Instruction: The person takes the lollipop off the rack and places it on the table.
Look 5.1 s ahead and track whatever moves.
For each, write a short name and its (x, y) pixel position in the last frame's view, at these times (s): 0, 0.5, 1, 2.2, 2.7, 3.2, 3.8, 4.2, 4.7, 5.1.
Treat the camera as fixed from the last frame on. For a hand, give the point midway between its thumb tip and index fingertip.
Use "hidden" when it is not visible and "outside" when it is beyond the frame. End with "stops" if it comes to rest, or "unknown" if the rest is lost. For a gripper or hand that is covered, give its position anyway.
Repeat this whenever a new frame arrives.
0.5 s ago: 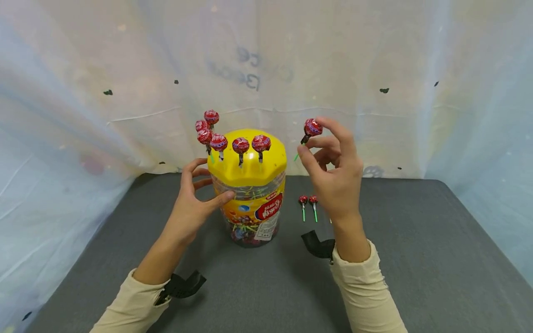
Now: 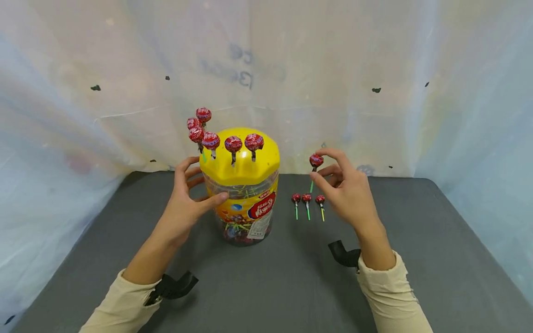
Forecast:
red lollipop with green stick: (315, 168) (338, 180) (338, 189) (334, 204) (333, 206) (332, 206) (331, 206) (330, 213) stops
right hand: (312, 164) (329, 173) (330, 185) (329, 200) (329, 202) (328, 201) (328, 201) (327, 192) (310, 184) (293, 187)

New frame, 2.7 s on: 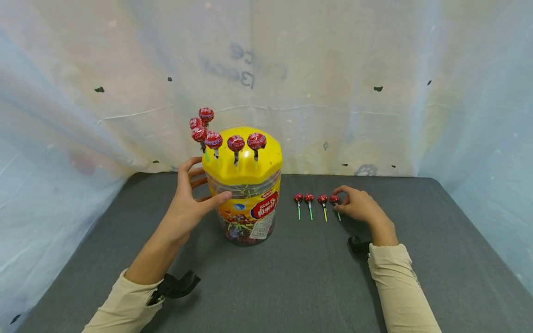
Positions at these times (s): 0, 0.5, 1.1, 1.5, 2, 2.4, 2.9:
right hand: (331, 202) (330, 201) (331, 201) (330, 191) (312, 183) (295, 186) (279, 188)

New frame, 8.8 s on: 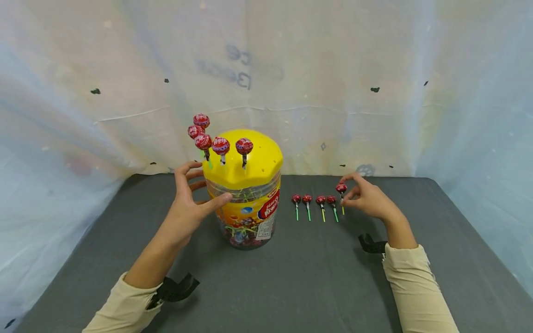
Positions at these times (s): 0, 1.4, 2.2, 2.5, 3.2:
red lollipop with yellow stick: (341, 194) (345, 204) (345, 205) (345, 205) hidden
right hand: (338, 193) (342, 203) (342, 196) (332, 185) (287, 199)

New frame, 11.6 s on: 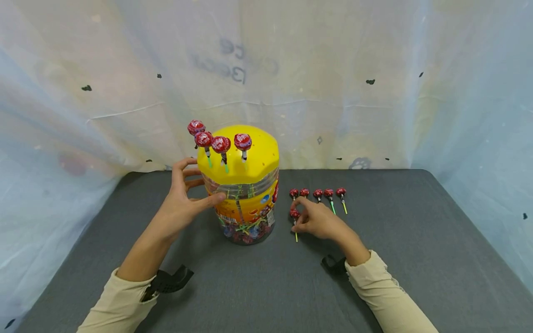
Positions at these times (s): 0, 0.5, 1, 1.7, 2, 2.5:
right hand: (289, 221) (291, 223) (292, 221) (290, 212) (280, 197) (273, 198)

